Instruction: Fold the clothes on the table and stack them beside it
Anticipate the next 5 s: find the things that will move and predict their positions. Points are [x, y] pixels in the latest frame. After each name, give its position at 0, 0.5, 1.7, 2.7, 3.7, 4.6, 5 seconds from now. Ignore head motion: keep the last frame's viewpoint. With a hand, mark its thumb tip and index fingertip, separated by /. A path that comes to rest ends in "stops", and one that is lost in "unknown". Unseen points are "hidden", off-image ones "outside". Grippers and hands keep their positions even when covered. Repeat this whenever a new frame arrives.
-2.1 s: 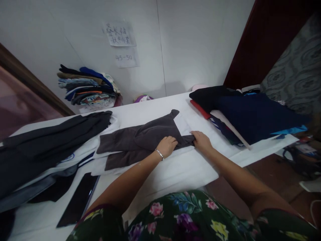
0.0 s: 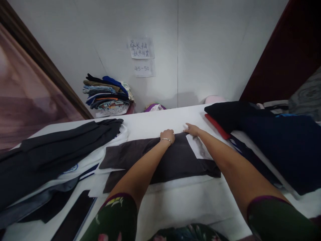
left hand: [174, 134]/[174, 135] [180, 139]/[177, 138] [183, 150]/[179, 141] [180, 154]/[177, 145] [180, 155]/[178, 149] [113, 160]/[107, 162] [117, 159]/[108, 161]
right hand: [183, 131]/[185, 125] [186, 131]/[184, 127] [189, 130]/[190, 123] [210, 170]/[207, 158] [203, 176]/[199, 163] [196, 173]/[192, 159] [204, 151]/[204, 146]

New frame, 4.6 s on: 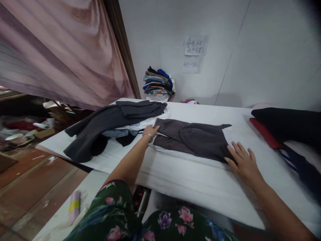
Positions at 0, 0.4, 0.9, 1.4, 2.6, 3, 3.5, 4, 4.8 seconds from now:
white sweatshirt with dark grey sleeves: [191, 140] [195, 140] [199, 141] [212, 149] [213, 151] [215, 153] [215, 152] [214, 152] [210, 148]
left hand: [159, 126]/[153, 127] [161, 127]/[154, 127] [162, 125]/[158, 125] [168, 132]/[162, 129] [170, 142]/[168, 144] [162, 143]/[159, 147] [162, 147]/[160, 149] [164, 145]/[160, 148] [178, 155]/[180, 150]
right hand: [226, 159]/[225, 147] [241, 145]/[241, 142] [242, 140]/[246, 140] [260, 156]/[266, 155] [187, 171]/[184, 158] stops

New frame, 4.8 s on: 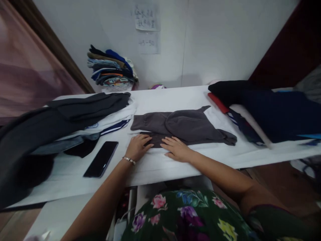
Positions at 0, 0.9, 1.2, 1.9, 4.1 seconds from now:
left hand: [153, 145]/[154, 139] [153, 132]/[154, 132] [157, 114]/[157, 111] [157, 124]/[158, 125] [137, 121]/[133, 128]
right hand: [166, 155]/[161, 145] [207, 143]/[201, 139] [186, 127]/[184, 120] [187, 131]/[185, 122] [174, 130]/[173, 123]

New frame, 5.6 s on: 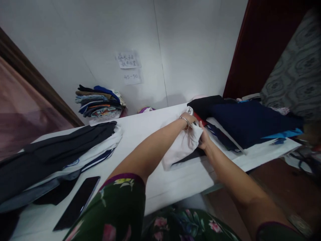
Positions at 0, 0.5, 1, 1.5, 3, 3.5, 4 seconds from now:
white sweatshirt with dark grey sleeves: [182, 143] [186, 140] [190, 141] [189, 143] [187, 143] [188, 143] [185, 146]
left hand: [198, 121]/[196, 120] [179, 140]/[177, 132] [194, 143]/[185, 134] [190, 137]/[186, 133] [185, 138]/[181, 132] [182, 132]/[178, 129] [181, 135]/[176, 130]
right hand: [198, 121]/[186, 125] [207, 124]/[194, 128] [199, 122]/[202, 116] [183, 131]/[183, 126] [197, 137]/[198, 131] [194, 134]/[194, 128] [179, 130]/[180, 126]

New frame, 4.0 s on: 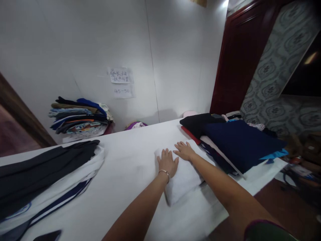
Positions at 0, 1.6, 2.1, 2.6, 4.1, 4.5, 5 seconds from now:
white sweatshirt with dark grey sleeves: [182, 171] [185, 167] [182, 167] [182, 167] [169, 176] [166, 175] [161, 179]
left hand: [177, 158]/[171, 152] [168, 159]/[161, 160] unknown
right hand: [174, 151]/[174, 145] [177, 172]/[176, 159] [187, 165]/[188, 154] [202, 163]/[203, 156] [189, 167]/[190, 160] [198, 182]/[199, 170] [188, 169]/[189, 156]

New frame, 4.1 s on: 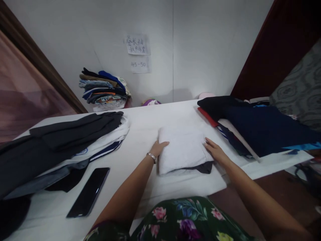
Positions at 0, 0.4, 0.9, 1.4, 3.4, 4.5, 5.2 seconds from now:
white sweatshirt with dark grey sleeves: [184, 147] [181, 146] [177, 149] [178, 149] [177, 145] [181, 143] [179, 143]
left hand: [169, 142]/[165, 141] [168, 140]/[164, 138] [165, 141]/[162, 141] [164, 141]/[162, 141] [192, 145]/[190, 139] [168, 133]/[167, 129] [167, 134]/[166, 129]
right hand: [203, 143]/[204, 138] [211, 155]/[211, 147] [203, 144]/[205, 134] [205, 159]/[203, 149] unknown

